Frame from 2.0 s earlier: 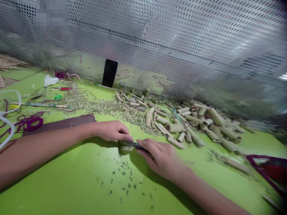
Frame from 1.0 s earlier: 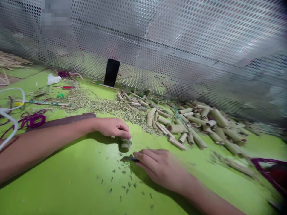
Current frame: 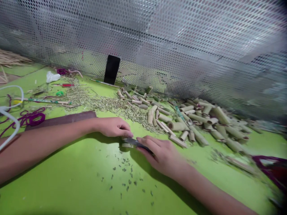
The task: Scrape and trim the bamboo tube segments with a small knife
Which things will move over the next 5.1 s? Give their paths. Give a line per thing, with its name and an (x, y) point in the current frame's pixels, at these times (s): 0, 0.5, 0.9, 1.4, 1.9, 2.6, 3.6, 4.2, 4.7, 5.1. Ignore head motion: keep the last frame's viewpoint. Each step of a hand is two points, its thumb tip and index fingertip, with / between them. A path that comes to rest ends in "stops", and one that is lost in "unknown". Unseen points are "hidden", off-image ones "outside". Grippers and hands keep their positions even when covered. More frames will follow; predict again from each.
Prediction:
short bamboo ring: (127, 143) (127, 142) (128, 143) (128, 144) (128, 143) (131, 136) (143, 132) (144, 130) (162, 122) (156, 123)
small utility knife: (138, 144) (139, 154) (138, 142) (138, 144) (140, 143) (145, 146) (153, 138) (154, 136) (175, 129) (167, 130)
small dark bamboo shavings: (126, 174) (126, 174) (126, 174) (126, 174) (126, 174) (126, 174) (126, 174) (139, 182) (131, 132) (129, 128)
left hand: (135, 138)/(123, 139) (134, 138)/(123, 139) (136, 139)/(125, 140) (138, 139)/(122, 138) (135, 138)/(122, 138) (134, 132)/(124, 135) (92, 162)/(98, 131) outside/(146, 162) (151, 139)/(152, 124) outside
right hand: (139, 146)/(137, 146) (141, 153)/(139, 153) (139, 144)/(137, 143) (140, 147)/(138, 146) (142, 144)/(139, 143) (146, 146)/(142, 145) (149, 140)/(143, 130) (150, 138)/(146, 128) (165, 130)/(163, 119) (161, 131)/(158, 120)

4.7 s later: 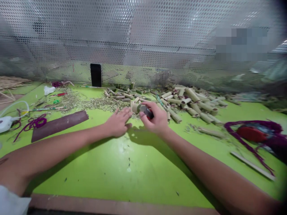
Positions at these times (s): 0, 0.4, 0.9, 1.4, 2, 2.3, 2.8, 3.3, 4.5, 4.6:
short bamboo ring: (136, 108) (134, 110) (133, 112) (133, 112) (124, 122) (118, 126) (116, 129) stops
small utility knife: (146, 111) (143, 114) (142, 115) (141, 115) (133, 131) (127, 134) (123, 128) (122, 128) (127, 128) (126, 128)
left hand: (134, 124)/(135, 113) (136, 206)/(156, 184) (114, 156)/(129, 139) (111, 140)/(121, 130) (119, 131)/(121, 120) (119, 132)/(120, 125) (117, 134)/(119, 125) (117, 132)/(118, 126) (117, 133)/(122, 120) (117, 133)/(122, 120)
right hand: (139, 114)/(138, 106) (138, 115)/(136, 108) (138, 116)/(135, 110) (136, 117)/(135, 110) (129, 128)/(124, 122) (123, 131)/(122, 127) (123, 128)/(124, 131) (121, 129)/(124, 132) (124, 131)/(120, 131) (124, 131)/(121, 132)

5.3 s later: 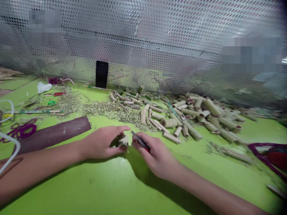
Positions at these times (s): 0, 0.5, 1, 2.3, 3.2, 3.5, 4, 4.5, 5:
small utility knife: (141, 142) (143, 133) (129, 141) (133, 146) (134, 142) (149, 125) (144, 141) (143, 138) (130, 139)
left hand: (126, 150)/(130, 131) (125, 149)/(130, 132) (126, 150)/(126, 139) (124, 151)/(128, 141) (125, 151)/(132, 131) (124, 150)/(130, 130) (125, 150)/(130, 132) stops
right hand: (136, 143)/(133, 147) (137, 135)/(138, 136) (130, 143)/(131, 145) (133, 148)/(135, 154) (132, 145)/(129, 149) (142, 126)/(143, 132) (135, 140)/(137, 149) (134, 137)/(138, 143) (131, 143)/(131, 145)

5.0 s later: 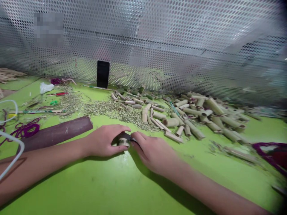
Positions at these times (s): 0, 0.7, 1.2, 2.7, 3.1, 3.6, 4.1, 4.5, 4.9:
small utility knife: (131, 139) (132, 141) (141, 138) (147, 126) (132, 137) (133, 139) (136, 142) (138, 145) (135, 140)
left hand: (127, 149)/(131, 133) (127, 147)/(127, 140) (127, 148)/(131, 128) (127, 147)/(130, 126) (128, 146)/(129, 134) (128, 145)/(127, 139) (128, 147)/(131, 134) (128, 147)/(133, 127) (128, 148)/(135, 130)
right hand: (133, 142)/(133, 145) (132, 144)/(134, 148) (135, 142)/(135, 144) (142, 127)/(143, 131) (134, 139)/(134, 142) (133, 141)/(135, 146) (134, 144)/(136, 148) (134, 147)/(124, 141) (133, 143)/(130, 145)

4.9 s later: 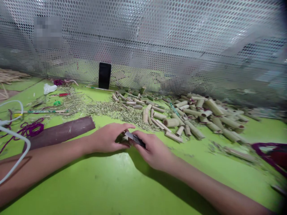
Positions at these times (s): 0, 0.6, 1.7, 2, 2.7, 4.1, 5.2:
small utility knife: (136, 139) (151, 124) (133, 136) (133, 137) (132, 137) (137, 137) (146, 126)
left hand: (129, 147)/(136, 130) (129, 144)/(132, 126) (128, 145)/(133, 132) (130, 145)/(131, 135) (130, 145)/(128, 136) (131, 148)/(135, 129) (130, 145)/(132, 126)
right hand: (134, 142)/(131, 145) (146, 123)/(148, 129) (135, 138)/(135, 143) (134, 140)/(133, 141) (135, 140)/(134, 142) (135, 140)/(132, 143) (141, 127)/(142, 128)

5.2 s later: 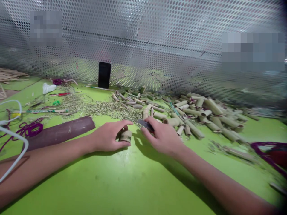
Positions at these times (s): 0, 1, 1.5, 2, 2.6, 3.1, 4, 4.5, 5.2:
small utility knife: (146, 125) (133, 136) (134, 140) (133, 136) (134, 138) (138, 139) (139, 139) (137, 137) (150, 125)
left hand: (130, 145)/(133, 126) (131, 146)/(130, 136) (131, 145)/(131, 138) (131, 146)/(130, 135) (130, 146)/(130, 138) (130, 146)/(134, 131) (130, 144)/(134, 125) (131, 147)/(136, 127) (130, 144)/(134, 126)
right hand: (142, 126)/(142, 128) (136, 139)/(135, 142) (137, 143)/(138, 147) (136, 138)/(135, 141) (134, 141)/(136, 144) (135, 140)/(136, 143) (137, 141)/(132, 142) (136, 140)/(133, 142) (145, 124)/(144, 125)

